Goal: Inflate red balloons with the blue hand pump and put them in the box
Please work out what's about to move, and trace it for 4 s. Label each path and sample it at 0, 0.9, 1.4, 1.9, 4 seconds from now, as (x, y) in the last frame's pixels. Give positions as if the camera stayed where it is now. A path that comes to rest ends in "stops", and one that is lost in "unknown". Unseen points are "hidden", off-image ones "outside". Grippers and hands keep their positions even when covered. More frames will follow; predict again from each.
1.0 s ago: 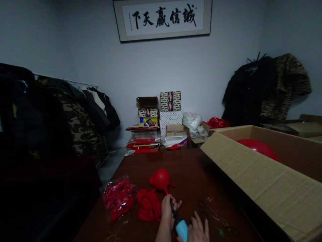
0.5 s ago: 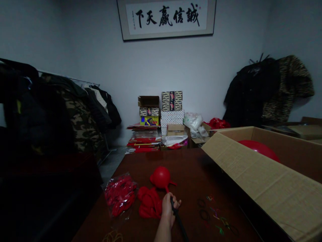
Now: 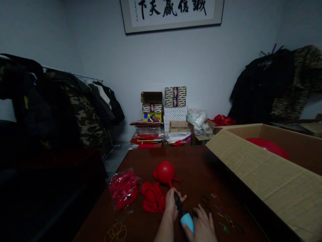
blue hand pump: (185, 218) (189, 232) (187, 227) (184, 218) (182, 212)

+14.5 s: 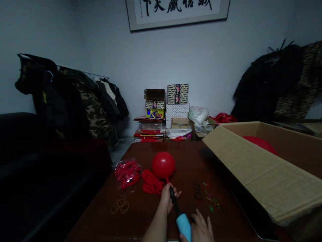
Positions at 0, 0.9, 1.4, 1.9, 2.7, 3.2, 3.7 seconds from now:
blue hand pump: (181, 219) (185, 231) (186, 234) (179, 213) (180, 221) (182, 227) (180, 216)

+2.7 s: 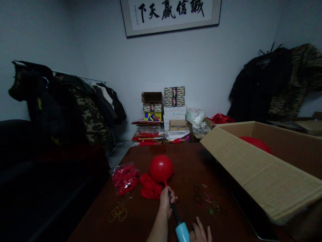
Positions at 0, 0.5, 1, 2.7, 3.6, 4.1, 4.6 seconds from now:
blue hand pump: (180, 226) (183, 232) (180, 221) (180, 214) (186, 232) (182, 225) (175, 208)

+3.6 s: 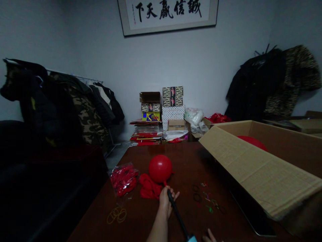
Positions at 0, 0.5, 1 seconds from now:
blue hand pump: (185, 231) (182, 224) (175, 207)

